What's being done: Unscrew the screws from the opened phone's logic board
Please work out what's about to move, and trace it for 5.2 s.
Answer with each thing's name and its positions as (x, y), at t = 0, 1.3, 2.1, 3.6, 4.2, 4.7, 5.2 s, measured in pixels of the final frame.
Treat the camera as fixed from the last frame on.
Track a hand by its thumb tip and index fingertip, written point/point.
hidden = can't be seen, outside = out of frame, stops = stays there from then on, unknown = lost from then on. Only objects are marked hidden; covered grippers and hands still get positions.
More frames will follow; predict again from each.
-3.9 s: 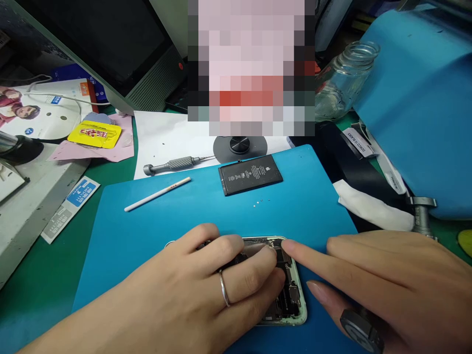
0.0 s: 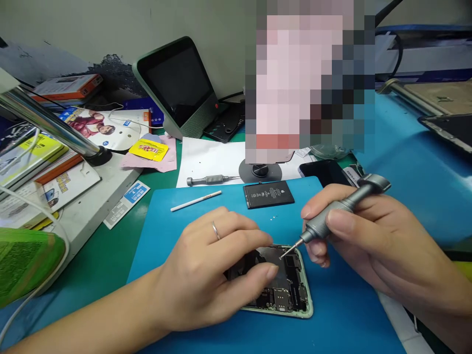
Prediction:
thick gray precision screwdriver with ringed grip: (338, 212) (332, 217) (335, 229) (347, 221) (332, 212) stops
left hand: (271, 258)/(271, 246) (264, 249)/(269, 250) (274, 253)/(269, 233) (286, 269)/(268, 208) (274, 305)/(290, 278) (289, 323)/(297, 278) (283, 321)/(297, 278)
right hand: (321, 207)/(307, 221) (308, 220)/(297, 222) (293, 230)/(290, 223) (317, 228)/(382, 168) (321, 213)/(333, 177) (320, 217)/(330, 178) (314, 218)/(326, 177)

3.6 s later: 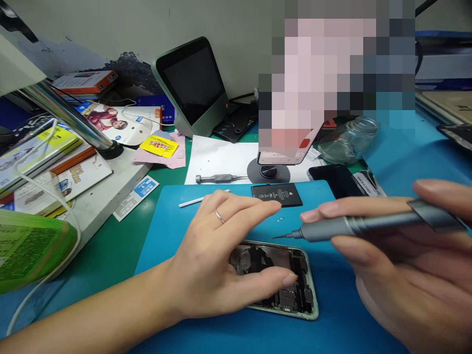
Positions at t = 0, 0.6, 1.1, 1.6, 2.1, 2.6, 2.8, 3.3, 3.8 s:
thick gray precision screwdriver with ringed grip: (365, 225) (344, 217) (344, 218) (341, 219) (345, 221) (361, 248) (364, 257) (360, 255) (356, 252)
left hand: (298, 270)/(281, 208) (281, 306)/(298, 280) (296, 325)/(304, 281) (291, 323)/(304, 282) (293, 327)/(303, 282) (291, 325)/(300, 280) (290, 324)/(301, 281) (282, 314)/(300, 280) (292, 326)/(301, 281)
right hand: (330, 231)/(406, 173) (333, 217)/(347, 182) (330, 221)/(343, 183) (325, 222)/(339, 181) (326, 228)/(341, 182) (350, 269)/(334, 233) (352, 253)/(351, 217) unknown

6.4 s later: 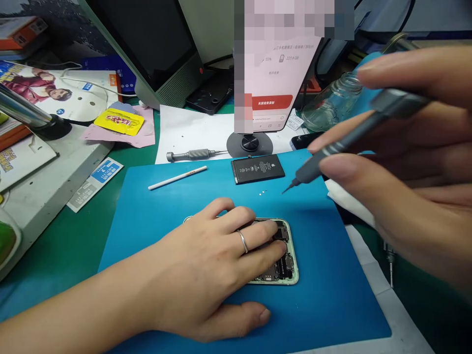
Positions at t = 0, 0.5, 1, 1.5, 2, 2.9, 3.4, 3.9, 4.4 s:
thick gray precision screwdriver with ringed grip: (350, 140) (302, 149) (307, 150) (306, 154) (302, 161) (313, 158) (306, 162) (306, 163) (311, 161)
left hand: (274, 305)/(287, 250) (277, 309)/(286, 251) (285, 325)/(286, 248) (285, 330)/(286, 248) (287, 333)/(286, 248) (247, 212)/(255, 207) (252, 212)/(257, 212) (250, 208)/(253, 217) (237, 196)/(241, 204)
right hand: (319, 159)/(333, 80) (292, 162)/(307, 105) (297, 159)/(314, 99) (294, 164)/(310, 108) (292, 173)/(305, 115) (299, 171)/(327, 93) (294, 171)/(318, 98) (293, 173)/(312, 102) (294, 170)/(318, 102)

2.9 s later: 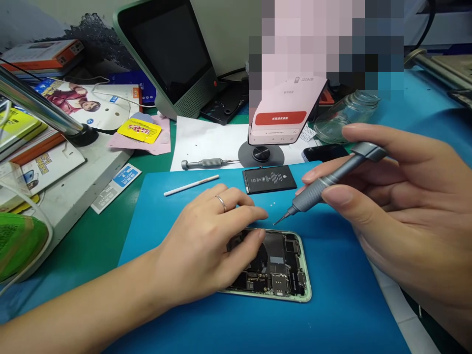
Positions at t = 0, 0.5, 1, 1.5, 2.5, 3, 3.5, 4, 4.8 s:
thick gray precision screwdriver with ringed grip: (330, 179) (323, 182) (323, 184) (328, 181) (326, 183) (327, 182) (358, 173) (301, 194) (292, 197)
slim silver precision screwdriver with knurled grip: (208, 163) (208, 163) (208, 163) (208, 163) (208, 163) (208, 163) (208, 163) (208, 163) (193, 150)
left hand: (259, 224)/(266, 219) (264, 224)/(269, 224) (262, 220)/(264, 229) (249, 207)/(252, 215) (264, 223)/(264, 229) (265, 222)/(264, 230) (262, 221)/(262, 230) (280, 256)/(269, 256) (276, 266)/(262, 260)
right hand: (314, 186)/(344, 119) (308, 187)/(335, 122) (307, 189)/(329, 126) (308, 186)/(334, 123) (305, 191)/(332, 127) (306, 188)/(329, 127) (338, 165)/(341, 113) (297, 175)/(291, 165) (194, 152)/(202, 158)

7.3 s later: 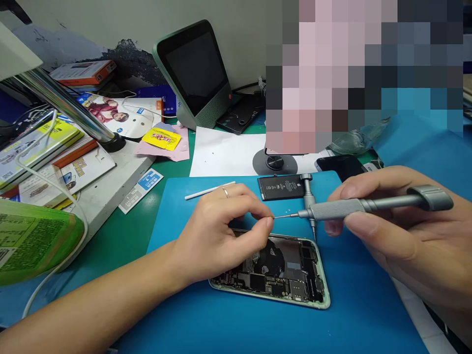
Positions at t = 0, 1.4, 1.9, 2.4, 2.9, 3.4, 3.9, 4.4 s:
slim silver precision screwdriver with knurled grip: (363, 206) (349, 193) (357, 194) (357, 192) (371, 188) (373, 206) (368, 210) (366, 208)
left hand: (268, 217)/(270, 228) (270, 218)/(273, 229) (271, 218)/(274, 231) (273, 218)/(278, 228) (272, 230)/(280, 222) (285, 280)/(300, 251) (319, 336)/(314, 275) (322, 341)/(315, 275)
right hand: (335, 210)/(343, 200) (330, 195)/(365, 150) (325, 201)/(394, 145) (331, 197)/(392, 151) (355, 193)/(395, 136) (349, 216)/(370, 167) (347, 220)/(360, 175) (344, 216)/(356, 170)

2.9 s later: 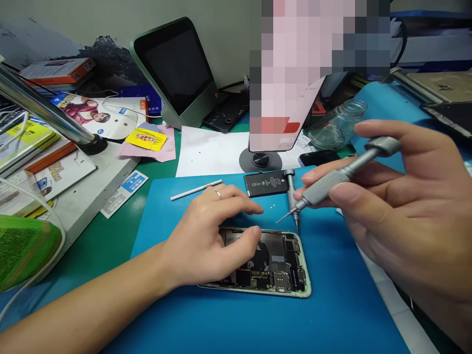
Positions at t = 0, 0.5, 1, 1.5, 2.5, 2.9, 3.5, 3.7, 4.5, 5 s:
slim silver precision screwdriver with knurled grip: (339, 177) (344, 194) (340, 198) (338, 197) (361, 194) (377, 205) (363, 195) (355, 198) (344, 203) (344, 204)
left hand: (255, 223)/(263, 215) (268, 271)/(282, 242) (298, 321)/(297, 264) (301, 325)/(298, 264) (280, 283)/(300, 264) (280, 279)/(297, 265) (296, 340)/(298, 263) (298, 345)/(299, 262) (303, 344)/(300, 262) (305, 337)/(300, 262)
right hand: (327, 182)/(358, 126) (326, 205)/(341, 157) (325, 209)/(333, 165) (321, 206)/(328, 161) (336, 209)/(375, 148) (345, 219)/(430, 140) (339, 207)/(375, 145) (332, 209)/(351, 156) (327, 211)/(336, 164) (326, 213)/(340, 162)

